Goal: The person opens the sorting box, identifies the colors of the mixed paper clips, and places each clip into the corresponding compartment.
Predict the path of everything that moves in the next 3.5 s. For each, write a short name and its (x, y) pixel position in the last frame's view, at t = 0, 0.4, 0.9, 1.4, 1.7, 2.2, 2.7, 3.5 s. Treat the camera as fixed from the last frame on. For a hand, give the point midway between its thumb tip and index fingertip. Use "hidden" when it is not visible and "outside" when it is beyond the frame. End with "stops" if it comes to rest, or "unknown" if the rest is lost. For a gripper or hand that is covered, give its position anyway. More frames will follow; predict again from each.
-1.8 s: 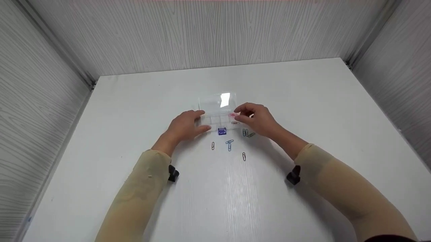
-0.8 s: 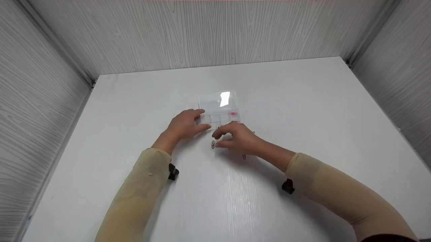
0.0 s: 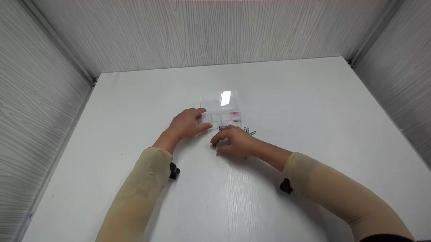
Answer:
red paper clip: (214, 145) (216, 147) (216, 150) (216, 153) (216, 153) (214, 152) (221, 128) (231, 116)
right hand: (212, 145) (211, 144) (214, 147) (214, 149) (214, 149) (212, 147) (222, 127) (230, 113)

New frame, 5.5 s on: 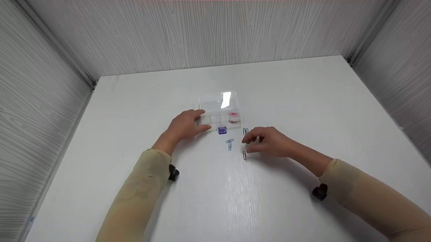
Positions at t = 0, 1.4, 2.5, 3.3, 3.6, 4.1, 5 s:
red paper clip: (244, 155) (244, 155) (244, 157) (242, 157) (241, 156) (239, 147) (228, 118)
right hand: (242, 144) (240, 151) (241, 153) (241, 152) (241, 151) (239, 143) (229, 114)

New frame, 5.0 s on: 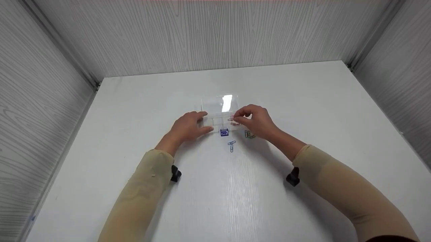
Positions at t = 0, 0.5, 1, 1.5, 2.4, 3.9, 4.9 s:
right hand: (232, 116) (230, 115) (229, 116) (236, 113) (252, 126) (251, 134) (252, 135)

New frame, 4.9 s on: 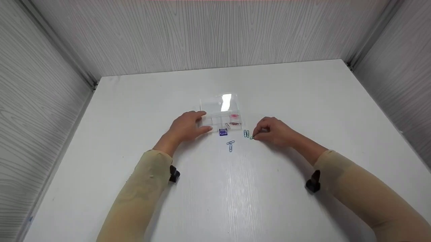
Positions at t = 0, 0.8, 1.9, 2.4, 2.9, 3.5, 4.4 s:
green paper clip: (253, 138) (253, 136) (229, 110) (223, 111) (224, 114) (226, 117) (226, 117)
right hand: (251, 134) (252, 132) (229, 108) (223, 108) (224, 108) (241, 110) (249, 124)

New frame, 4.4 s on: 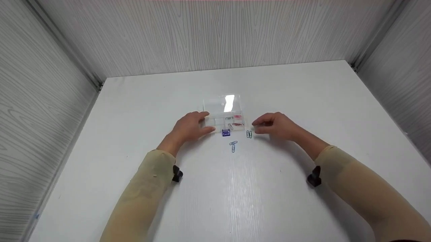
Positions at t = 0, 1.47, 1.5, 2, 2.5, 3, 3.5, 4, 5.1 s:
green paper clip: (251, 134) (251, 135) (251, 135) (251, 137) (250, 138) (250, 138) (251, 133) (244, 119) (229, 119)
right hand: (251, 125) (249, 133) (249, 133) (249, 133) (250, 134) (251, 134) (250, 131) (245, 117) (232, 111)

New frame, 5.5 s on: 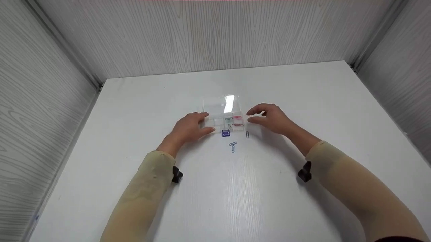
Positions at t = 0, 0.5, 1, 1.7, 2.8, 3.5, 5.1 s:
blue paper clip: (247, 134) (247, 134) (247, 134) (248, 136) (247, 138) (246, 132) (216, 121)
right hand: (245, 115) (247, 125) (245, 130) (244, 134) (246, 134) (245, 129) (215, 116)

